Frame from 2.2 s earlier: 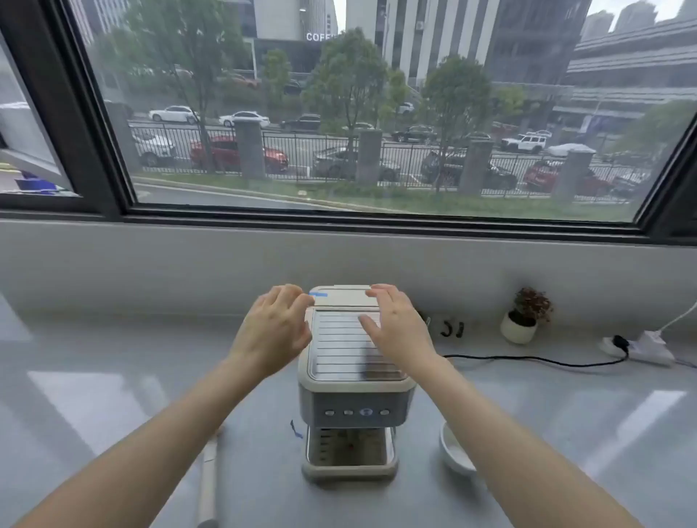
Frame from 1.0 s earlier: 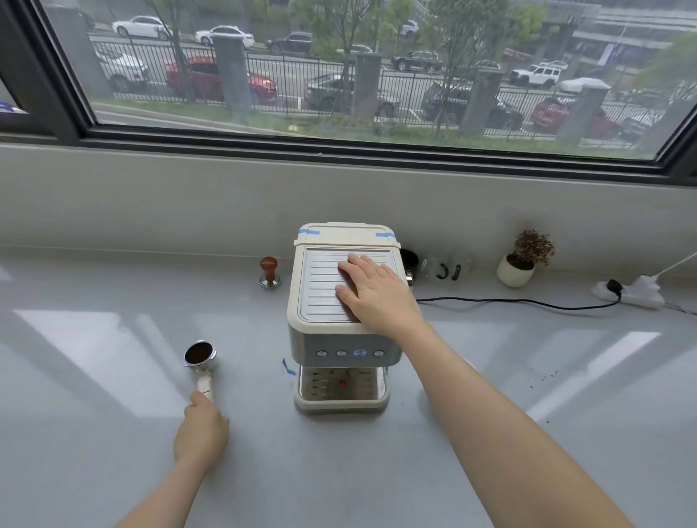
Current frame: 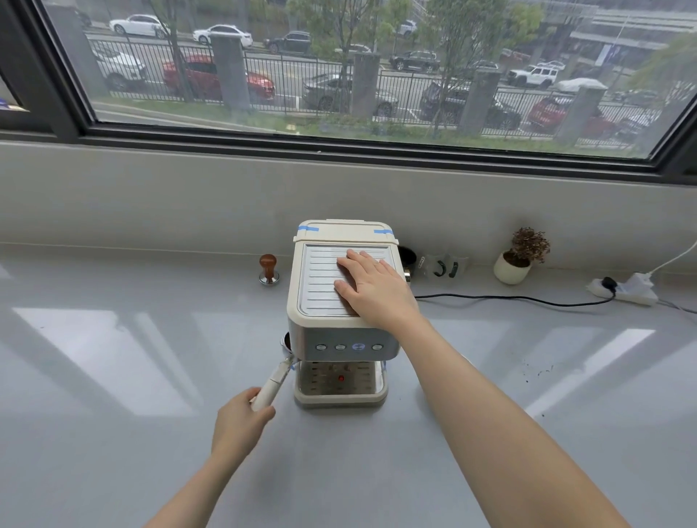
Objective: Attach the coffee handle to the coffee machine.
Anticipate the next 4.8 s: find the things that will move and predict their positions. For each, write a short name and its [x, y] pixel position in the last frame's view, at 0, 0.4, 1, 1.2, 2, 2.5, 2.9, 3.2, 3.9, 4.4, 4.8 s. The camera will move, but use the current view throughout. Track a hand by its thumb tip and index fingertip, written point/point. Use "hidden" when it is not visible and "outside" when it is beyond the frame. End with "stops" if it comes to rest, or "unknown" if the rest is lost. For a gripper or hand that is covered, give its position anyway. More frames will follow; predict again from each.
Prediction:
portafilter with cream handle: [274, 382] [290, 374] [300, 372] [305, 374] [309, 375] [293, 364] [291, 358] [304, 369] [321, 378] [331, 381] [331, 381]
left hand: [267, 414]/[272, 403] [286, 397]/[297, 384] [291, 390]/[304, 380] [294, 394]/[304, 384] [295, 400]/[308, 387] [288, 379]/[303, 367] [288, 375]/[299, 368] [299, 390]/[311, 377] [329, 400]/[322, 402] [340, 401]/[334, 406] [345, 398]/[336, 412]

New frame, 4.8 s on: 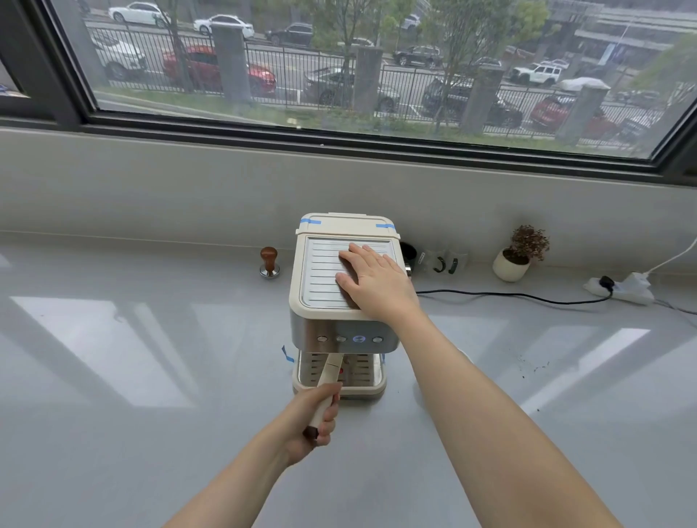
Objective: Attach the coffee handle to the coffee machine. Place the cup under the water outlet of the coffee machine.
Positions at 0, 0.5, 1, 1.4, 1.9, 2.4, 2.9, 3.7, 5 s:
white ceramic cup: hidden [456, 367] [456, 367] [456, 367] [456, 367] [453, 369] [430, 367] [348, 366] [348, 364]
left hand: [344, 389]/[335, 402] [347, 389]/[338, 403] [348, 387]/[341, 403] [282, 330]/[293, 336] [306, 288]/[315, 266] stops
right hand: [342, 271]/[343, 250] [343, 271]/[342, 250] [343, 269]/[342, 250] [350, 279]/[347, 259] [446, 321]/[448, 297] [458, 385]/[452, 398] [441, 383]/[434, 385] [362, 361]/[358, 373] [354, 343]/[399, 301]

